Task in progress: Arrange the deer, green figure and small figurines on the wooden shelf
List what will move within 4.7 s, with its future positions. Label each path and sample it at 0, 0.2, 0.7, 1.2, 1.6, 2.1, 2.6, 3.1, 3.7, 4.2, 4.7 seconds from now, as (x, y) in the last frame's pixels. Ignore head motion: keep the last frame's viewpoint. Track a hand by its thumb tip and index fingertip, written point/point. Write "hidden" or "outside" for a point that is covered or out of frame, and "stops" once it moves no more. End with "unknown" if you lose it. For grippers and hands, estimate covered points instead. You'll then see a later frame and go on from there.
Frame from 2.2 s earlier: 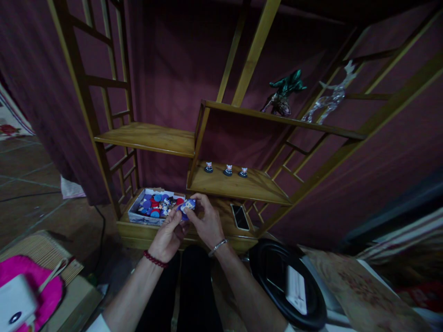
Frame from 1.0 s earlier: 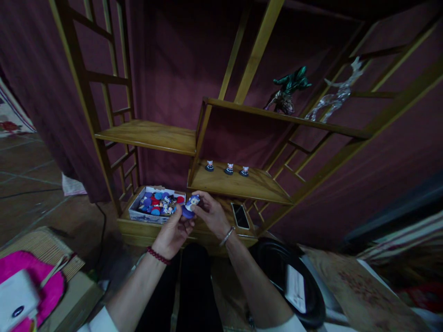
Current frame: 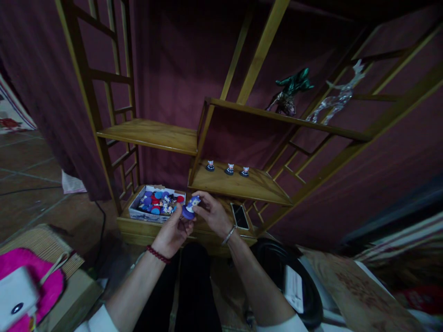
small purple-haired figurine on a purple base: (192, 207) (191, 207) (190, 209) (189, 213) (191, 215) (193, 215) (191, 217) (193, 218) (196, 216) stops
left hand: (181, 204)/(190, 208) (181, 204)/(190, 209) (181, 204)/(190, 211) (182, 205)/(193, 215) (182, 206)/(193, 217) (184, 207)/(195, 218) (183, 208)/(194, 221) (186, 209)/(196, 223) (188, 209)/(196, 219) (187, 210)/(195, 216) (188, 212)/(195, 214)
right hand: (194, 208)/(193, 197) (194, 209)/(192, 197) (193, 212)/(190, 200) (192, 215)/(188, 203) (193, 217)/(190, 205) (195, 217)/(194, 204) (194, 220)/(191, 208) (197, 221)/(193, 208) (199, 220)/(197, 207) (200, 219)/(199, 207) (200, 219)/(201, 205)

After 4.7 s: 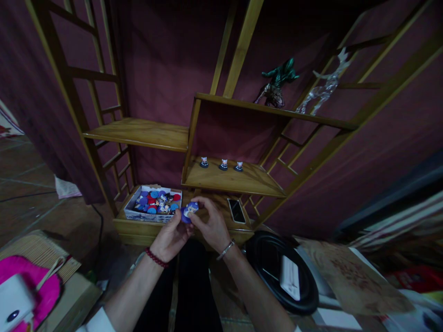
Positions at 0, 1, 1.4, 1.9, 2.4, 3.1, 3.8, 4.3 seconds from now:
small purple-haired figurine on a purple base: (190, 212) (191, 213) (192, 213) (192, 212) (193, 212) (185, 207) (176, 224) (174, 229)
left hand: (180, 209)/(188, 210) (183, 213)/(187, 212) (185, 213)/(189, 216) (184, 211)/(189, 213) (186, 214)/(192, 214) (178, 213)/(179, 212) (169, 227)/(172, 225) (165, 230)/(173, 232)
right hand: (192, 215)/(192, 201) (193, 215)/(193, 202) (195, 216)/(194, 202) (194, 216)/(193, 199) (195, 214)/(193, 201) (185, 209)/(184, 199) (176, 228)/(176, 214) (174, 234)/(172, 218)

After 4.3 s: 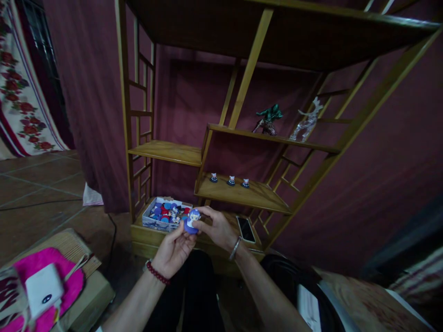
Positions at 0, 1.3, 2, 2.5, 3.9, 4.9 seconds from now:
small purple-haired figurine on a purple base: (192, 220) (192, 207) stops
left hand: (185, 222)/(191, 223) (186, 210)/(190, 210) (187, 209)/(191, 211) (188, 211)/(190, 212) (193, 211)/(193, 210) (194, 210)/(194, 211)
right hand: (193, 222)/(191, 212) (193, 209)/(192, 200) (193, 209)/(192, 203) (194, 209)/(193, 203) stops

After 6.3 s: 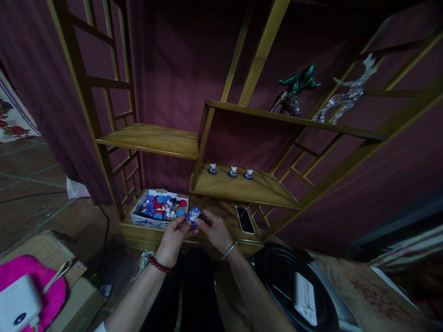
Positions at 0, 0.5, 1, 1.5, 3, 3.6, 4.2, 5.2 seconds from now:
small purple-haired figurine on a purple base: (194, 218) (195, 217) (196, 215) (201, 214) (200, 214) (201, 214) (202, 213) (209, 209)
left hand: (195, 221)/(196, 217) (195, 221)/(192, 213) (198, 222)/(193, 210) (204, 220)/(199, 211) (202, 220)/(197, 211) (202, 220)/(198, 210) (205, 218)/(200, 208) (207, 218)/(204, 206)
right hand: (195, 220)/(192, 217) (197, 220)/(195, 217) (199, 217)/(197, 216) (202, 216)/(201, 216) (201, 216)/(200, 215) (202, 216)/(202, 216) (204, 215)/(203, 213) (209, 212)/(208, 209)

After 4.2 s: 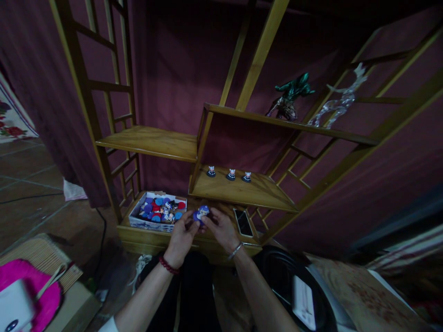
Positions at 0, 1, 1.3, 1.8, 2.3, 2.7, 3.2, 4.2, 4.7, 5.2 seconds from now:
small purple-haired figurine on a purple base: (201, 215) (207, 211) (210, 208) (214, 200) (217, 189) (217, 186) (216, 182) (213, 178) stops
left hand: (204, 220)/(198, 211) (205, 220)/(203, 208) (206, 216)/(204, 205) (209, 208)/(208, 200) (210, 202)/(215, 193) (211, 202)/(217, 191) (213, 197)/(218, 186) (212, 190)/(215, 180) stops
right hand: (203, 217)/(201, 216) (208, 214)/(206, 212) (211, 211)/(209, 208) (215, 202)/(213, 199) (217, 191)/(217, 188) (216, 187)/(216, 184) (216, 183)/(216, 181) (214, 179)/(213, 177) stops

